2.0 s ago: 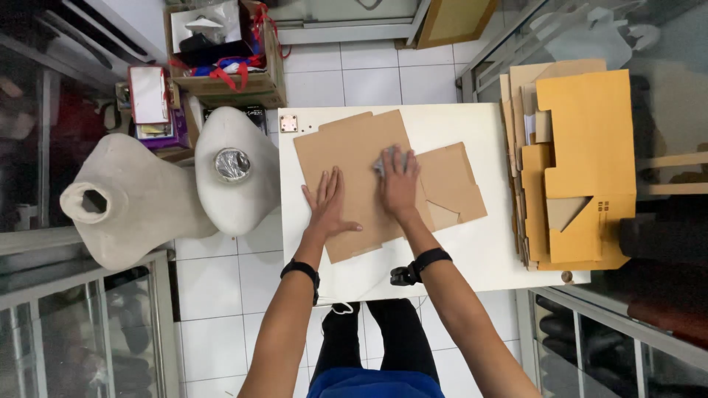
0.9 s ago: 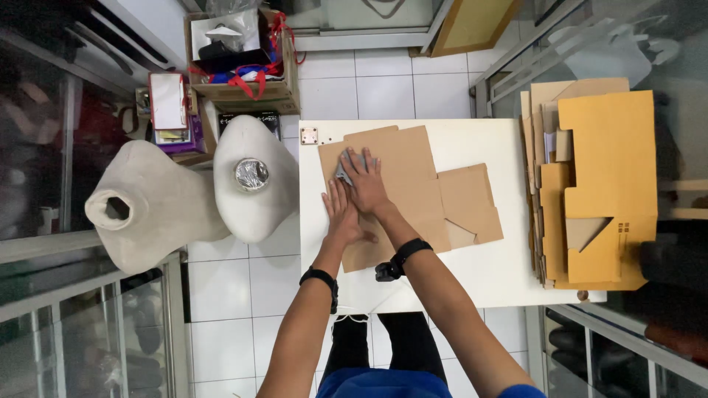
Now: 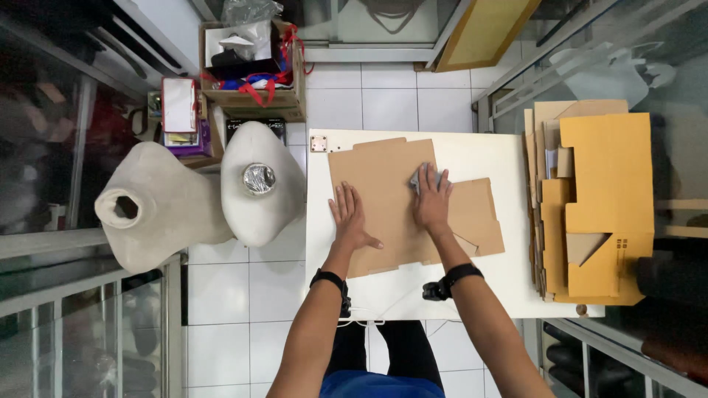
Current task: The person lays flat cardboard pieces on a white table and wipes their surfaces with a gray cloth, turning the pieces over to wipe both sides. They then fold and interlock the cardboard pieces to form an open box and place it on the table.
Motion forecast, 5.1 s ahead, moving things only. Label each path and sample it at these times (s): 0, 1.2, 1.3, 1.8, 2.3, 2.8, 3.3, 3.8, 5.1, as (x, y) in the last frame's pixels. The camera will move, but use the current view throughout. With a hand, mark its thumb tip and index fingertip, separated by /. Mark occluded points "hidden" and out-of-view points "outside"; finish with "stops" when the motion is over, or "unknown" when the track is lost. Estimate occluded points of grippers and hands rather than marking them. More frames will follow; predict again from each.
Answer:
gray cloth: (424, 179) (394, 191) (397, 208) (463, 181) (488, 198) (488, 241) (471, 221) (483, 279) (445, 278)
brown foldable cardboard box: (400, 206) (400, 206) (400, 206) (400, 206) (397, 201) (395, 213) (385, 211) stops
left hand: (382, 250)/(349, 188) (383, 246)/(352, 181) (383, 245)/(353, 181) (382, 245)/(353, 180) (381, 244)/(356, 180) (454, 263)/(445, 209) (448, 258)/(440, 218) (451, 255)/(442, 225) (431, 286)/(429, 276)
right hand: (418, 195)/(423, 166) (395, 210)/(387, 178) (397, 227)/(390, 195) (449, 192)/(463, 166) (474, 203)/(494, 182) (473, 248)/(489, 227) (459, 237)/(459, 206) (474, 299)/(471, 267) (454, 266)/(452, 246)

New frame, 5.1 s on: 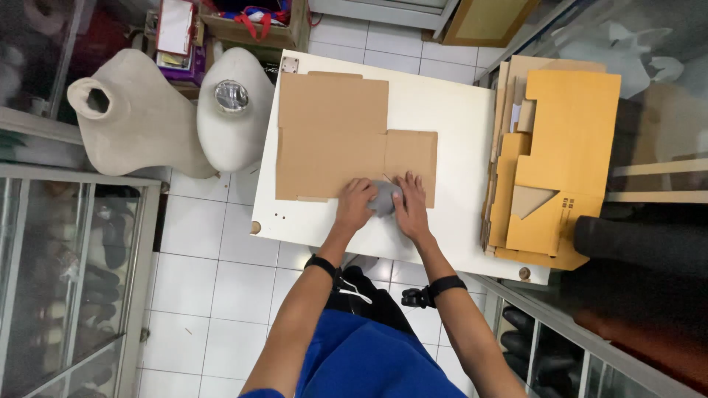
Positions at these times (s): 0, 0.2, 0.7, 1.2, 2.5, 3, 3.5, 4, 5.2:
gray cloth: (383, 198) (322, 175) (329, 187) (259, 195) (276, 240) stops
brown foldable cardboard box: (346, 144) (346, 144) (346, 144) (346, 144) (397, 119) (414, 121) (384, 147) (374, 152) (375, 140)
left hand: (373, 211)/(371, 198) (327, 194)/(320, 173) (343, 203)/(350, 176) (289, 202)/(276, 171) (329, 189)/(314, 132) (335, 139)/(345, 112) (373, 156)/(376, 128) (347, 176)/(356, 146) (382, 186)/(373, 139)
right hand: (396, 192)/(398, 176) (387, 198)/(395, 177) (383, 201)/(388, 177) (380, 214)/(388, 182) (453, 171)/(455, 160) (486, 135)/(484, 137) (426, 145)/(474, 106) (397, 163)/(429, 127) (401, 164)/(436, 125)

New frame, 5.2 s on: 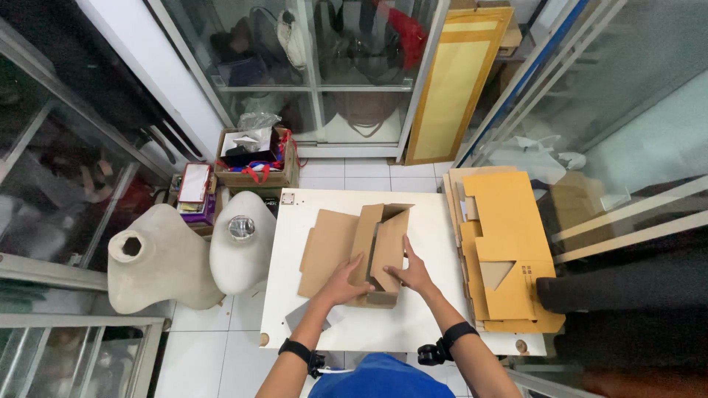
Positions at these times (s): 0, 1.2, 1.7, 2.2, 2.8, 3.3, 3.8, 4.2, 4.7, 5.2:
brown foldable cardboard box: (363, 253) (358, 262) (359, 259) (362, 249) (357, 257) (358, 262) (356, 269) (357, 277) stops
left hand: (373, 290)/(361, 252) (372, 273)/(363, 247) (374, 266)/(362, 242) (375, 256)/(351, 236) (376, 264)/(344, 240) (378, 269)/(350, 244) (374, 282)/(349, 245) (376, 272)/(356, 244) stops
right hand: (386, 269)/(408, 234) (378, 265)/(406, 213) (386, 305)/(387, 248) (399, 323)/(395, 277) (393, 285)/(400, 287) (391, 279)/(404, 290) (389, 281)/(405, 265) (398, 225)/(409, 211) (385, 245)/(395, 234) (378, 259)/(402, 235)

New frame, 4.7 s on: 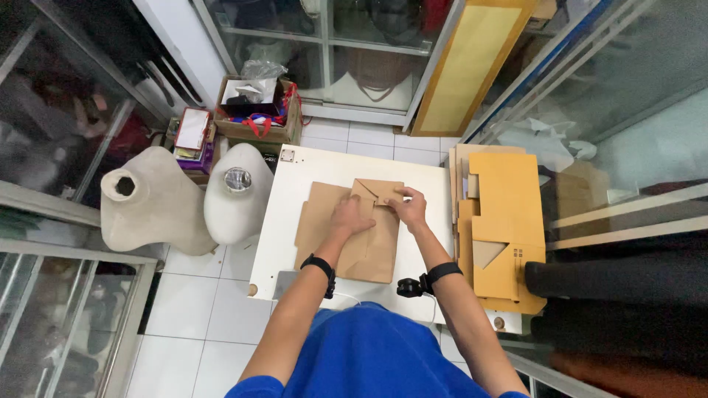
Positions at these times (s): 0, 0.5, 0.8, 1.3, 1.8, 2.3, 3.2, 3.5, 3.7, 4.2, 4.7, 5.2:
brown foldable cardboard box: (354, 230) (352, 232) (354, 232) (354, 228) (353, 223) (358, 227) (370, 187) (370, 191) (374, 185) (396, 168) (376, 190) (368, 200)
left hand: (373, 224)/(357, 200) (373, 228)/(359, 197) (374, 229)/(358, 195) (377, 230)/(359, 194) (375, 226)/(356, 192) (372, 231)/(358, 210) (393, 197)/(360, 187) (395, 196)/(362, 186) (393, 194)/(365, 184) (360, 171)/(363, 170) (343, 196)/(342, 181) (343, 237)/(319, 204)
right hand: (385, 200)/(396, 191) (377, 214)/(403, 193) (390, 215)/(398, 203) (386, 264)/(393, 266) (385, 247)/(396, 258) (393, 242)/(406, 237) (406, 198)/(410, 205) (402, 194)/(415, 203) (404, 192)/(418, 195) (440, 186)/(425, 183) (377, 234)/(393, 209) (373, 240)/(377, 228)

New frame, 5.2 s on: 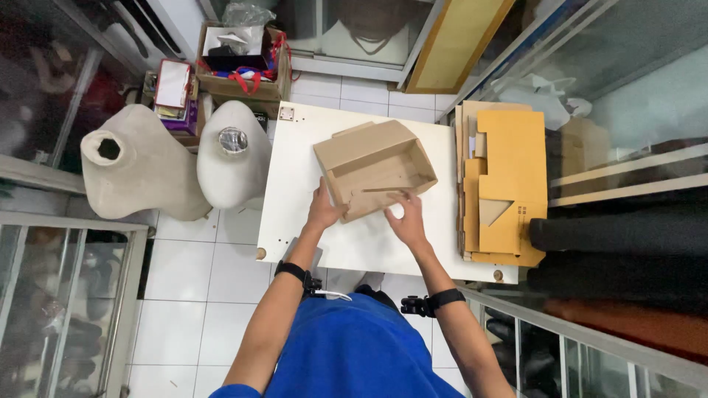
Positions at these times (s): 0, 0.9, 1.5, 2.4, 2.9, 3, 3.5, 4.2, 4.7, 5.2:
gray cloth: (313, 255) (313, 255) (294, 270) (295, 247) stops
brown foldable cardboard box: (375, 170) (377, 184) (376, 186) (376, 186) (374, 187) (374, 186) (373, 182) (364, 192) stops
left hand: (347, 208)/(321, 174) (326, 210)/(323, 194) (307, 255)/(295, 231) (306, 204)/(301, 196) (326, 213)/(323, 192) (323, 212)/(319, 191) (319, 219)/(313, 192) (317, 206)/(310, 194) (320, 214)/(313, 194) (312, 194)/(310, 182)
right hand: (380, 211)/(384, 199) (377, 228)/(384, 217) (348, 242)/(348, 234) (338, 240)/(338, 232) (405, 230)/(421, 213) (403, 230)/(421, 212) (397, 236)/(423, 208) (396, 225)/(410, 210) (384, 230)/(387, 226) (396, 218)/(410, 206)

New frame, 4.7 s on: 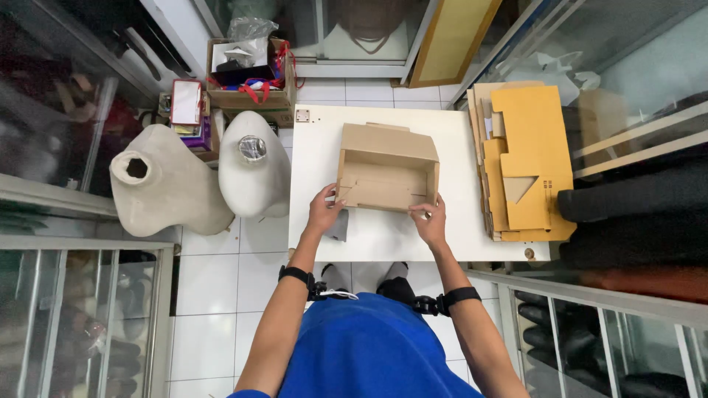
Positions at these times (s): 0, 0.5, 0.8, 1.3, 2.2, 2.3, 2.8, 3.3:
left hand: (344, 201)/(335, 183) (336, 182)/(332, 171) (338, 173)/(332, 151) (352, 181)/(330, 149) (349, 190)/(337, 186) (343, 189)/(336, 187) (354, 195)/(345, 175) (386, 206)/(384, 181)
right hand: (409, 211)/(411, 207) (421, 196)/(433, 183) (424, 186)/(446, 163) (417, 184)/(429, 170) (429, 205)/(434, 194) (428, 206)/(433, 197) (410, 215)/(422, 196) (422, 225)/(442, 207)

